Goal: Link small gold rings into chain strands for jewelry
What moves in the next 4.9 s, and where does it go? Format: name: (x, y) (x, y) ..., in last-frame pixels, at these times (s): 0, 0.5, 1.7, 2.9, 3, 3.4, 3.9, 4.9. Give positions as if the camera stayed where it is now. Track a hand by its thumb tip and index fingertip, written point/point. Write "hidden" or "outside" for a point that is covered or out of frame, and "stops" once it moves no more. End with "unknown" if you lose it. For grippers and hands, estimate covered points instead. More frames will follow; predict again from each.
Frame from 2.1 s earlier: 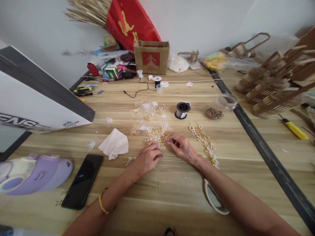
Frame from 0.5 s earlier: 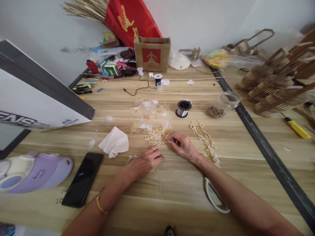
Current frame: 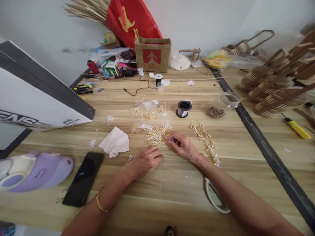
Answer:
left hand: (160, 160)/(160, 161) (160, 159)/(162, 159) (160, 160)/(163, 160) (153, 147)/(155, 149) (153, 147)/(155, 148) (151, 145)/(153, 145) (149, 142)/(151, 143) (149, 143)/(152, 144)

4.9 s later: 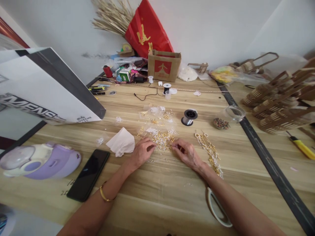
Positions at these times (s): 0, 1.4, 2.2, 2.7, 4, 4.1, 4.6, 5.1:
left hand: (155, 146)/(157, 147) (149, 142)/(152, 141) (159, 143)/(160, 144) (159, 144)/(161, 145) (163, 149)/(165, 151) (163, 150)/(164, 151) (163, 148)/(164, 150) (161, 146)/(162, 145)

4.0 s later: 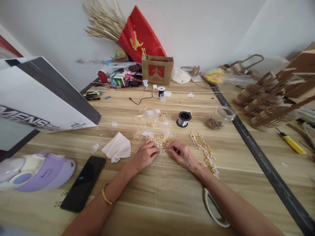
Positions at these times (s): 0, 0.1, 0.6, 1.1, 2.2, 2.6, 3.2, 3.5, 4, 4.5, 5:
left hand: (159, 153)/(161, 154) (159, 153)/(160, 154) (158, 151)/(160, 153) (157, 149)/(157, 148) (155, 147)/(155, 146) (159, 149)/(159, 149) (198, 187)/(194, 190) (196, 186)/(193, 191) (186, 176)/(184, 180) (167, 150)/(168, 153) (162, 146)/(164, 148)

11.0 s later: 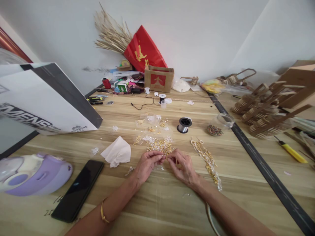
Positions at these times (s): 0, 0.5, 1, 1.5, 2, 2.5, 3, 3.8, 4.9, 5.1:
left hand: (164, 157)/(163, 155) (164, 158)/(164, 155) (165, 159)/(164, 156) (167, 160)/(165, 158) (167, 161)/(164, 158) (165, 161)/(163, 154) (167, 162)/(164, 157) (167, 160)/(166, 160) stops

